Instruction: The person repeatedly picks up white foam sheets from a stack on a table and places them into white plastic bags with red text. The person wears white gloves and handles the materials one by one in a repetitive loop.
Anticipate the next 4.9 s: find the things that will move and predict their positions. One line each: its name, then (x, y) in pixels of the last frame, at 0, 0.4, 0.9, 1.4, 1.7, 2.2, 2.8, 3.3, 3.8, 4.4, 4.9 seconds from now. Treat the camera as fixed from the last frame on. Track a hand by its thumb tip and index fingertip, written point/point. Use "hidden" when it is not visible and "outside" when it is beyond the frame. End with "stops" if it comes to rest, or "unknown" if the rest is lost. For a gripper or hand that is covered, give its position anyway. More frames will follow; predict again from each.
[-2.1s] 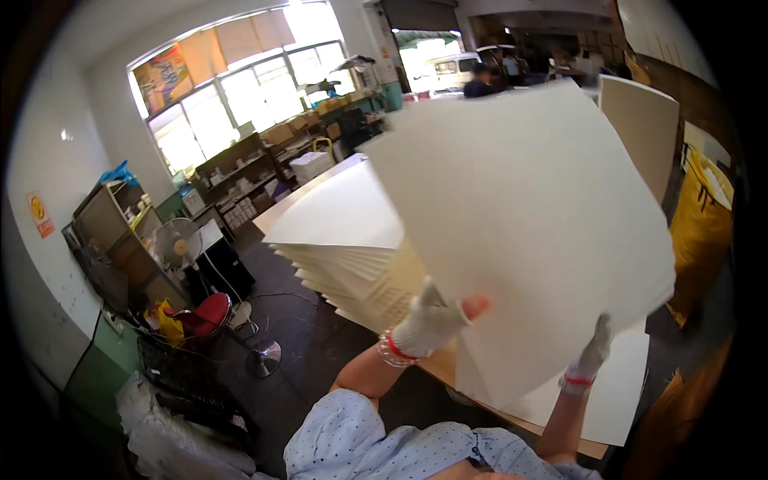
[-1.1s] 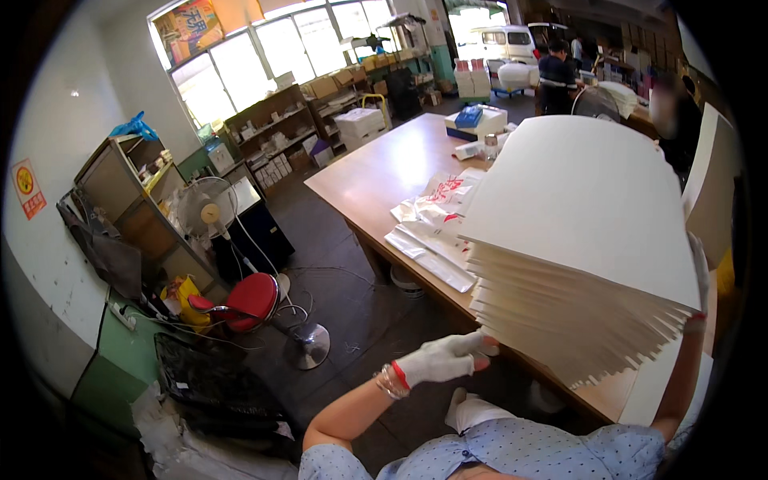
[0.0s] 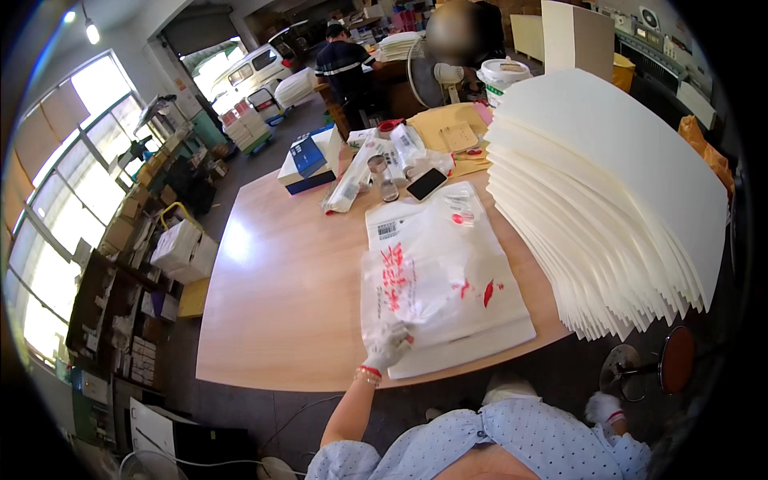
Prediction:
white plastic bag with red text: (434, 270) (437, 262) (421, 253) (417, 247) (417, 247) (417, 247) (412, 275) (411, 284) (412, 274) (407, 277) (419, 285)
black smartphone: (426, 184) (426, 184) (420, 187) (395, 160) (397, 154) stops
left hand: (408, 344)/(408, 342) (395, 314)/(386, 298) (398, 346)/(387, 330) (397, 350)/(387, 336) (397, 353)/(388, 340) (392, 338)/(378, 325) (368, 332)/(356, 332) (431, 356)/(428, 348) (391, 300)/(395, 303) (379, 286)/(384, 284) (408, 270)/(400, 235)
right hand: (589, 417)/(594, 417) (464, 240)/(464, 230) (425, 196)/(410, 183) (402, 172)/(395, 153) (395, 183)/(391, 157) (379, 196)/(388, 172) (472, 259)/(477, 246) (482, 337)/(486, 325) (433, 334)/(439, 329) (451, 329)/(456, 320) (443, 337)/(444, 326)

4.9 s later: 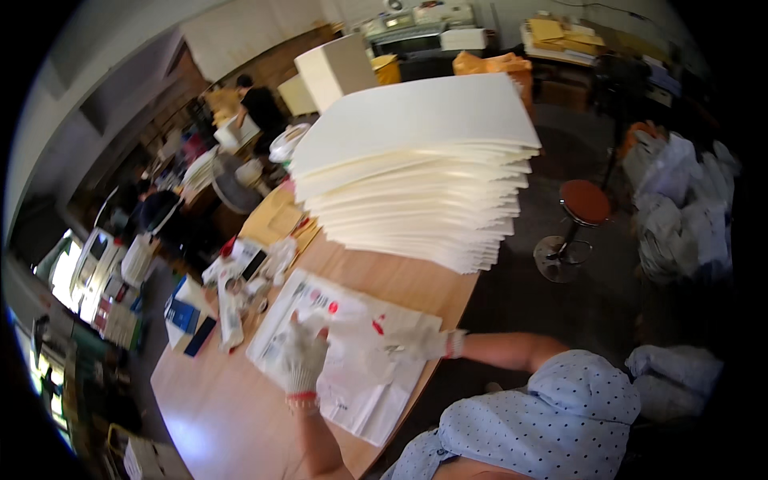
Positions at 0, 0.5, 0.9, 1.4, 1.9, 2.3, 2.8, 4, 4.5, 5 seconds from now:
white foam sheet bundle: (420, 114) (420, 118) (428, 133) (413, 240) (448, 227) (438, 251) (415, 337) (384, 368) (381, 372) (270, 452)
white plastic bag with red text: (348, 348) (348, 348) (348, 348) (348, 348) (348, 348) (337, 348) (352, 322) (385, 368) (382, 371) (272, 454)
left hand: (321, 335)/(295, 316) (403, 308)/(399, 273) (426, 150)/(459, 154) (322, 331)/(327, 306) (435, 359)/(410, 327) (312, 333)/(284, 320) (393, 326)/(389, 310) (415, 462)/(407, 455) (401, 467)/(407, 473) outside
right hand: (393, 360)/(386, 353) (522, 147)/(510, 120) (515, 175)/(500, 154) (553, 207)/(542, 190) (507, 294)/(487, 276) (490, 336)/(486, 322) (439, 341)/(440, 333) (483, 352)/(471, 343) (484, 346)/(479, 344) (371, 456)/(368, 460)

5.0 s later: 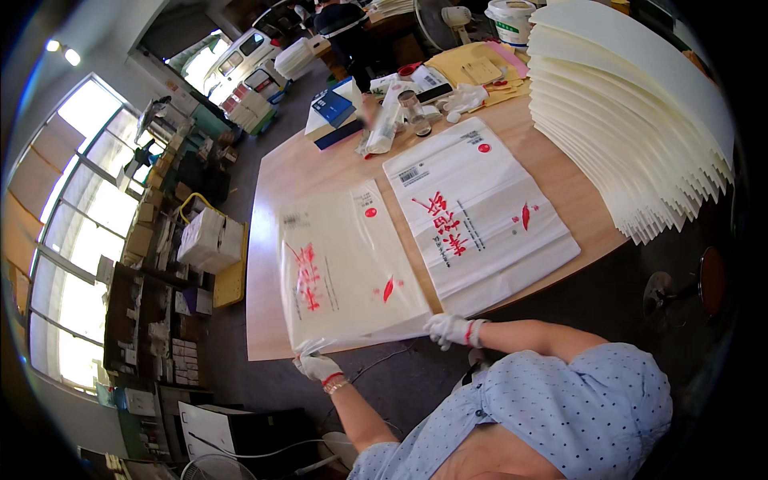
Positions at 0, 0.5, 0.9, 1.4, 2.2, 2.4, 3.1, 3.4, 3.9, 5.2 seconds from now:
white foam sheet bundle: (654, 66) (654, 66) (654, 66) (654, 66) (654, 66) (654, 66) (654, 66) (654, 66) (654, 66) (647, 182)
white plastic bag with red text: (478, 214) (480, 216) (472, 213) (472, 208) (452, 251) (433, 302) (410, 315) stops
left hand: (303, 348)/(301, 348) (511, 275)/(505, 267) (514, 254)/(511, 252) (473, 214)/(472, 208) (256, 421)/(237, 430) (233, 452)/(218, 464) (222, 460)/(205, 465) (220, 459)/(204, 464) (251, 403)/(245, 400) (597, 244)/(602, 210)
right hand: (432, 326)/(426, 328) (526, 318)/(524, 320) (544, 285)/(537, 286) (530, 227)/(530, 211) (486, 248)/(481, 231) (358, 373)/(346, 361) (309, 389)/(304, 380) (415, 295)/(411, 284) (595, 235)/(598, 235) (720, 240)/(712, 225)

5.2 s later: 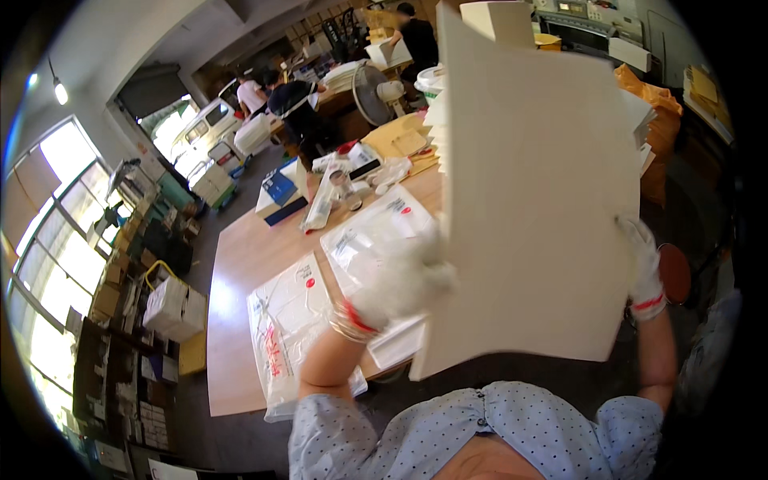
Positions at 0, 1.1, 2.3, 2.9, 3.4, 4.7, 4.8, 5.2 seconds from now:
white foam sheet bundle: (534, 210) (436, 289) (420, 288) (320, 303) (288, 329) (278, 304) stops
white plastic bag with red text: (378, 246) (385, 237) (423, 296) (340, 311) (299, 337) (278, 304) stops
white plastic bag with red text: hidden (351, 284) (351, 284) (351, 284) (351, 284) (395, 259) (398, 261) (390, 259)
left hand: (447, 277)/(458, 249) (474, 291)/(472, 265) (403, 402)/(405, 397) (299, 407)/(308, 404) (272, 400)/(263, 401) (409, 300)/(411, 305) (406, 294)/(408, 299) (392, 259)/(393, 245)
right hand: (627, 233)/(617, 223) (469, 280)/(464, 283) (504, 328)/(499, 309) (447, 339)/(440, 330) (372, 398)/(376, 397) (417, 300)/(412, 303) (418, 297)/(416, 299) (394, 291)/(390, 283)

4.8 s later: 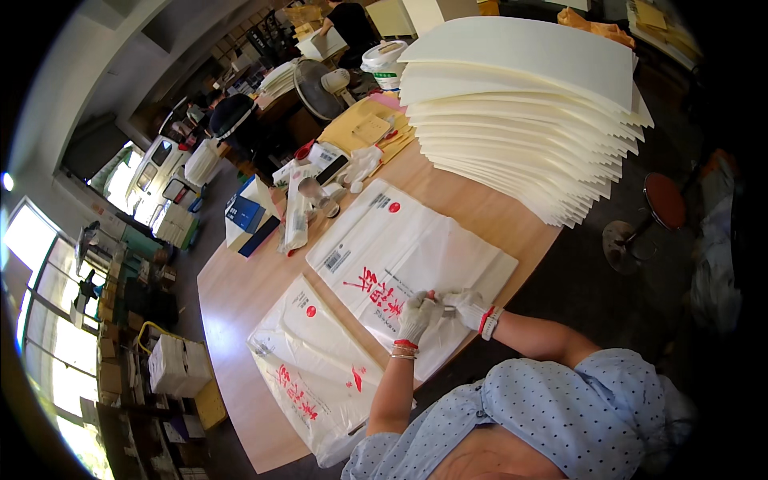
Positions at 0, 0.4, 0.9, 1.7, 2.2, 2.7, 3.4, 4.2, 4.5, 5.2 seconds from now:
white foam sheet bundle: (534, 50) (534, 50) (534, 50) (575, 188) (585, 168) (470, 289) (442, 300) (458, 299) (441, 296) (315, 375)
white plastic bag with red text: (408, 262) (400, 263) (409, 271) (409, 271) (409, 271) (376, 274) (383, 252) (453, 301) (439, 299) (319, 376)
left hand: (426, 294)/(429, 298) (405, 264)/(400, 247) (402, 249)/(381, 219) (517, 185)/(517, 161) (522, 318)/(502, 276) (400, 238)/(407, 230) (382, 324)/(374, 316) (463, 414)/(454, 398) (439, 402)/(440, 401) (308, 441)/(307, 441)
right hand: (443, 295)/(440, 297) (416, 297)/(409, 288) (609, 142)/(617, 98) (684, 148)/(674, 138) (564, 271)/(575, 251) (513, 297)/(519, 291) (484, 233)/(474, 220) (555, 308)/(547, 283) (543, 295)/(536, 291) (409, 401)/(409, 400)

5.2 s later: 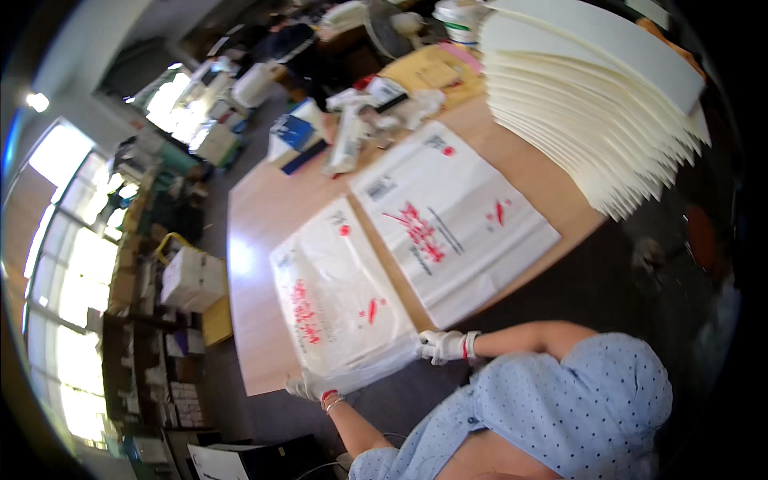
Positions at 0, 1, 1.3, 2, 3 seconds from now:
white foam sheet bundle: (340, 294) (364, 260) stops
white foam sheet bundle: (612, 42) (612, 42) (612, 42) (624, 33) (640, 151)
white plastic bag with red text: (342, 298) (367, 260) stops
white plastic bag with red text: (452, 222) (458, 208) (460, 203) (456, 214) (456, 214)
left hand: (308, 367)/(307, 367) (434, 219)/(437, 219) (440, 187)/(439, 179) (518, 181)/(521, 147) (603, 291)/(622, 238)
right hand: (422, 347)/(421, 346) (498, 243)/(497, 239) (463, 232)/(462, 221) (678, 93)/(670, 64) (638, 240)/(634, 222)

